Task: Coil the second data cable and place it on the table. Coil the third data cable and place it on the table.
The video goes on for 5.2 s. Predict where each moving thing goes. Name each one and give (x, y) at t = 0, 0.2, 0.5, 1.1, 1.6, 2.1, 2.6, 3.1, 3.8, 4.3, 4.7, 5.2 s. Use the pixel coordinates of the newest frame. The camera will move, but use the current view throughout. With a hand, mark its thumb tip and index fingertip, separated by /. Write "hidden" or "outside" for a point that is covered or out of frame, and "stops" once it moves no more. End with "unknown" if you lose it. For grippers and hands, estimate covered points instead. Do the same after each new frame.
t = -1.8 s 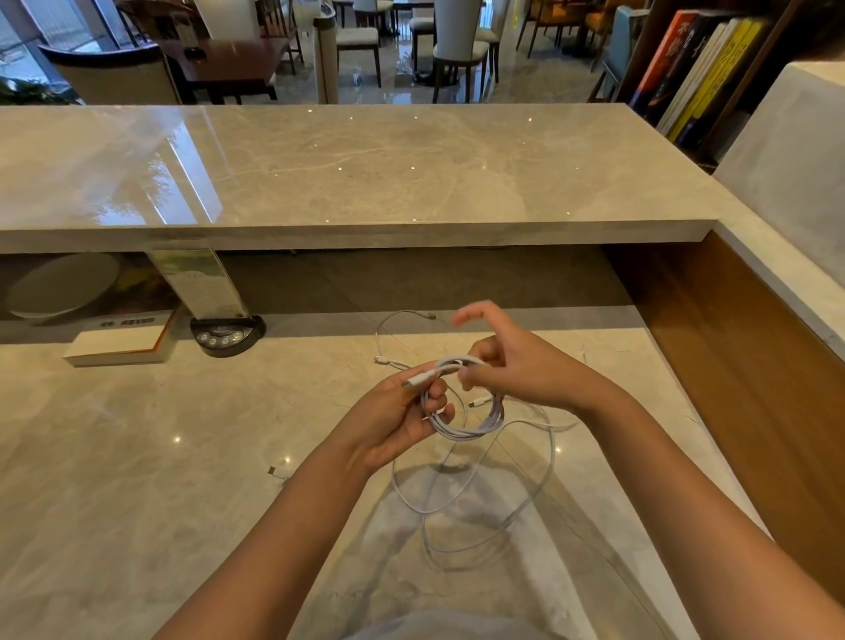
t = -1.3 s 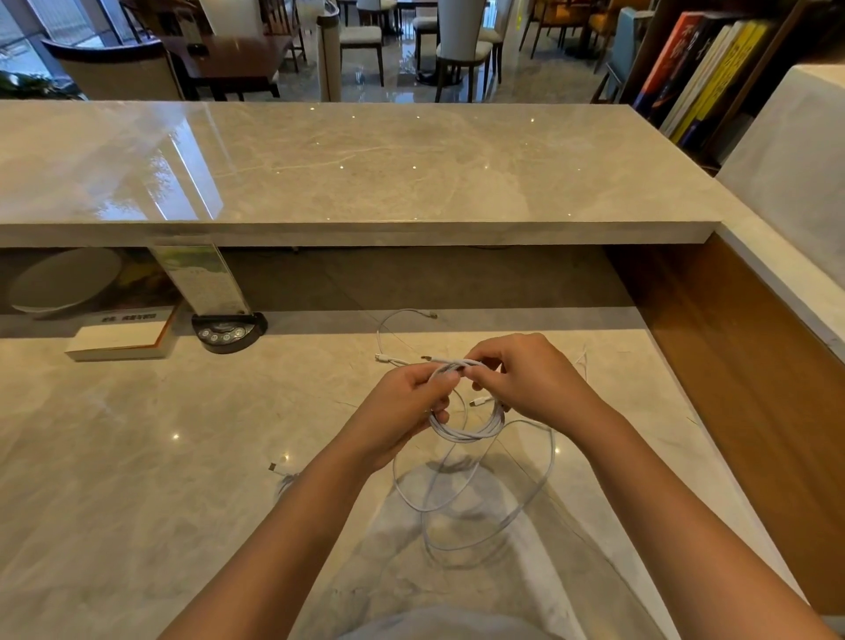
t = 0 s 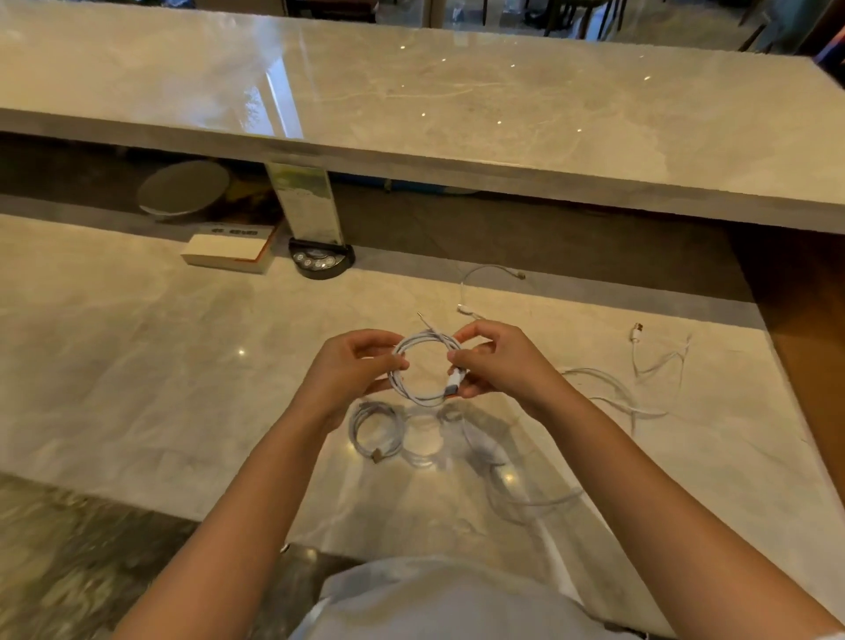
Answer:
white data cable: (425, 368) (372, 392) (359, 425) (359, 429) (404, 414) stops
white data cable: (541, 503) (541, 503) (541, 503) (541, 503) (541, 503) (577, 477) (578, 300) (611, 260) (646, 304) (571, 321) (550, 317) (608, 342)
left hand: (397, 364)/(402, 345) (354, 392)/(360, 378) (348, 424)/(357, 411) (355, 413)/(347, 394) (500, 435)/(496, 410) (577, 496)/(556, 498) (526, 326)/(542, 326) (592, 161)/(612, 155) (607, 370)/(620, 364) (591, 320)/(617, 323) (561, 309)/(579, 315) (534, 435)/(516, 462)
right hand: (446, 359)/(446, 351) (404, 381)/(402, 377) (398, 410)/(393, 412) (395, 403)/(400, 398) (551, 442)/(548, 414) (617, 468)/(606, 470) (657, 343)/(645, 339) (638, 288)/(625, 276) (704, 222)/(694, 206) (666, 269)/(620, 287) (620, 379)/(608, 391) (740, 285)/(721, 278)

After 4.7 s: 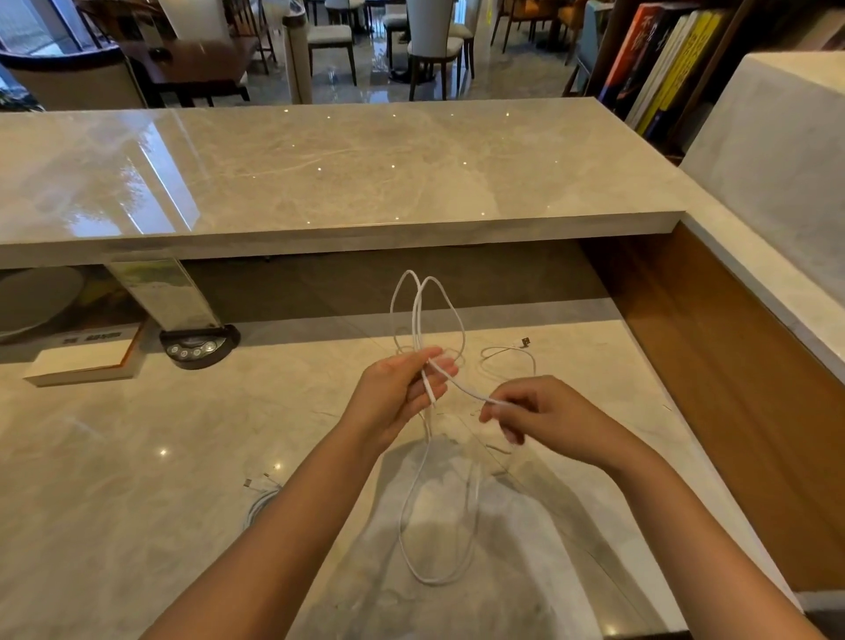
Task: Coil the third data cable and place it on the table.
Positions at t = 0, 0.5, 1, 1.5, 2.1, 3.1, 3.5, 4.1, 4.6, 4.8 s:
white data cable: (430, 356) (480, 371) (470, 331) (451, 343) (430, 357) (482, 400) (476, 412) (473, 400) (468, 420) (478, 412)
left hand: (427, 352)/(445, 353) (435, 479)/(423, 513) (461, 319)/(478, 322) (436, 368)/(452, 383) (407, 352)/(424, 350) (458, 386)/(484, 382) (458, 401)/(479, 413) (445, 371)/(470, 363) (449, 384)/(460, 382) (450, 368)/(483, 375)
right hand: (486, 408)/(478, 423) (551, 305)/(532, 303) (516, 279)/(503, 265) (537, 258)/(531, 261) (486, 379)/(469, 376) (472, 364)/(472, 296) (494, 381)/(478, 353) (493, 367)/(473, 375) (479, 381)/(473, 375) (486, 361)/(483, 366)

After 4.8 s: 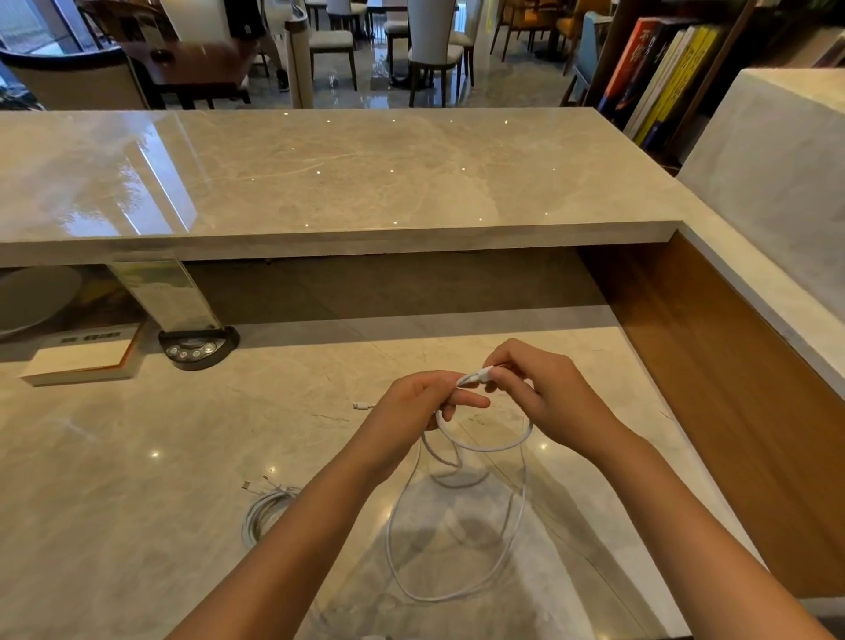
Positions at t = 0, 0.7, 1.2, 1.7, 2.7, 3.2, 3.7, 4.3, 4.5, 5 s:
white data cable: (481, 416) (497, 401) (503, 377) (447, 301) (403, 351) (396, 379) (396, 356) (384, 347) (416, 376) (394, 378)
left hand: (451, 372)/(483, 380) (467, 374)/(495, 381) (465, 363)/(489, 376) (416, 298)/(439, 299) (370, 332)/(387, 338) (390, 357)/(410, 357) (369, 333)/(381, 328) (355, 321)/(364, 324) (392, 349)/(404, 355) (384, 356)/(406, 350)
right hand: (487, 366)/(484, 370) (526, 341)/(514, 349) (526, 318)/(520, 315) (454, 390)/(447, 359) (504, 327)/(511, 344) (400, 344)/(392, 367) (402, 405)/(407, 442) (487, 366)/(502, 388) (474, 316)/(487, 336) (413, 361)/(387, 333)

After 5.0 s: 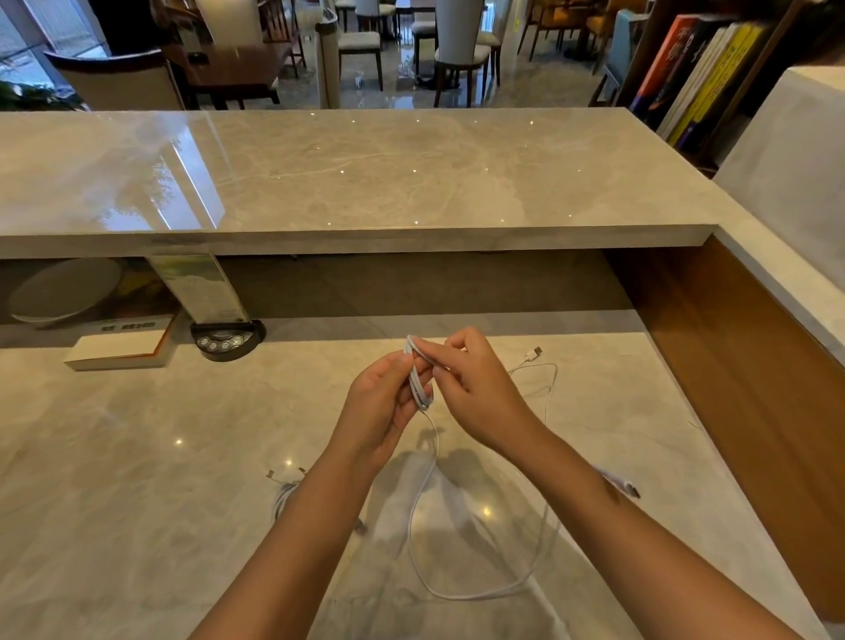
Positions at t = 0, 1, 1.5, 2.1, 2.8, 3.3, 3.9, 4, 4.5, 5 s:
white data cable: (419, 375) (430, 361) (457, 394) (470, 389) (482, 396) (496, 401) (482, 400) (480, 400) (478, 410) (453, 440)
left hand: (409, 353)/(431, 348) (399, 343)/(414, 333) (428, 375)/(439, 368) (440, 374)/(452, 368) (455, 376)/(471, 373) (469, 372)/(487, 379) (454, 372)/(479, 372) (454, 373)/(480, 370) (455, 379)/(479, 375) (453, 379)/(466, 403)
right hand: (437, 359)/(412, 330) (500, 440)/(488, 444) (499, 402)/(484, 393) (492, 393)/(495, 365) (502, 363)/(499, 359) (539, 375)/(521, 381) (488, 380)/(477, 347) (479, 390)/(470, 339) (469, 377)/(477, 387) (472, 418)/(473, 426)

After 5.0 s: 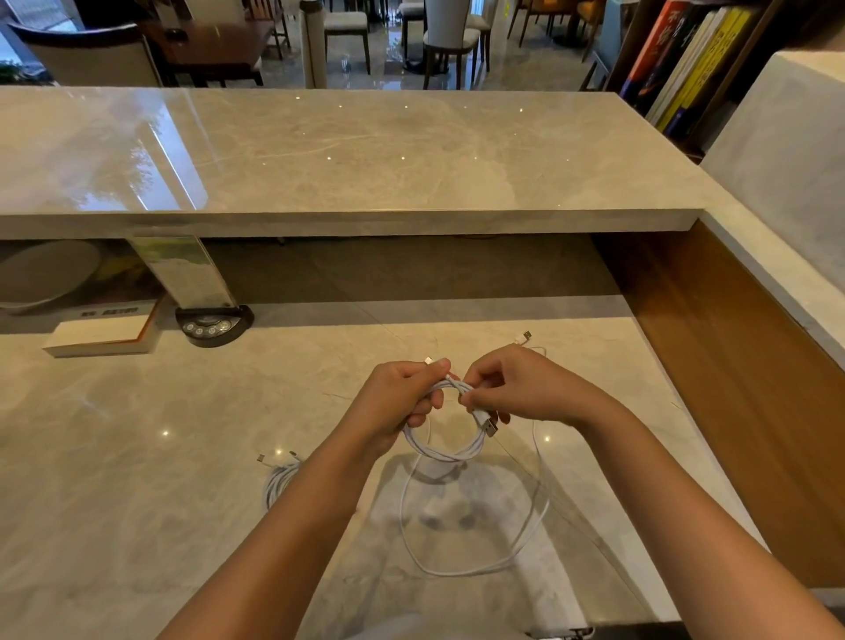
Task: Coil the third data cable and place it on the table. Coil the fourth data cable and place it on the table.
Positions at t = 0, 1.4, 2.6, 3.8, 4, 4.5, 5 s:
white data cable: (445, 420) (261, 502) (250, 492) (308, 481) stops
thin white data cable: (471, 521) (471, 521) (471, 521) (471, 521) (526, 535) (547, 473) (504, 381)
left hand: (445, 360)/(457, 385) (281, 510)/(271, 486) (255, 497)/(257, 481) (503, 466)/(484, 439) (543, 503)/(509, 495) (535, 476)/(527, 466) (457, 385)/(467, 369)
right hand: (463, 398)/(465, 407) (326, 474)/(331, 479) (302, 469)/(313, 467) (527, 451)/(530, 424) (547, 456)/(541, 455) (532, 457)/(530, 434) (558, 371)/(558, 379)

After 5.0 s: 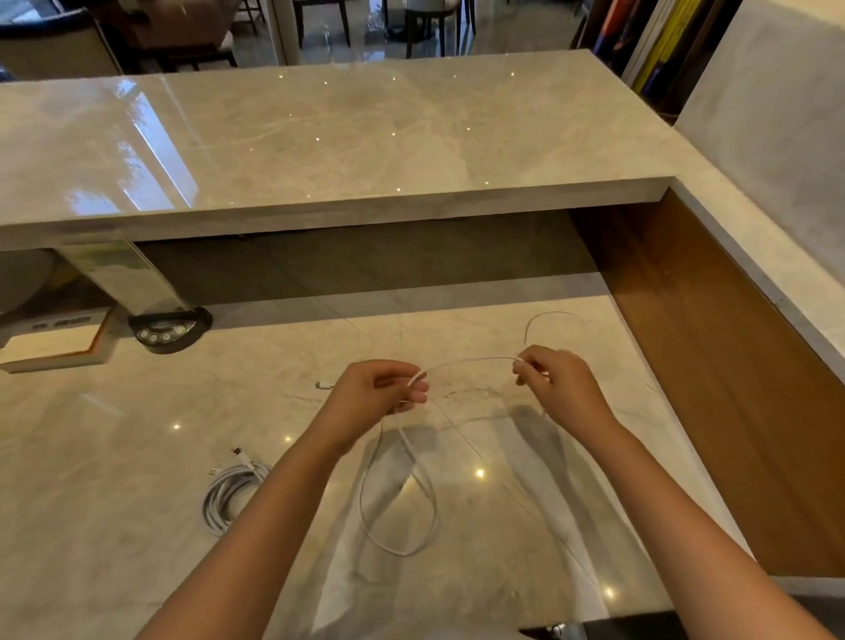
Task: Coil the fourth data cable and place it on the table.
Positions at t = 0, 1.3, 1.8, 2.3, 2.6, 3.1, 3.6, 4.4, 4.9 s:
thin white data cable: (429, 389) (390, 412) (382, 414) (396, 412) (399, 420) (393, 402) (332, 369) (370, 416) (332, 410)
left hand: (406, 385)/(419, 366) (413, 374)/(434, 375) (398, 376)/(418, 391) (392, 380)/(413, 393) (396, 377)/(416, 395) (393, 365)/(415, 371) (338, 326)/(353, 325) (364, 376)/(375, 391) (343, 360)/(364, 358)
right hand: (517, 363)/(518, 371) (435, 397)/(434, 408) (421, 371)/(409, 368) (435, 379)/(429, 338) (445, 360)/(436, 362) (464, 328)/(457, 321) (432, 448)/(427, 470) (458, 332)/(444, 343) (367, 388)/(374, 411)

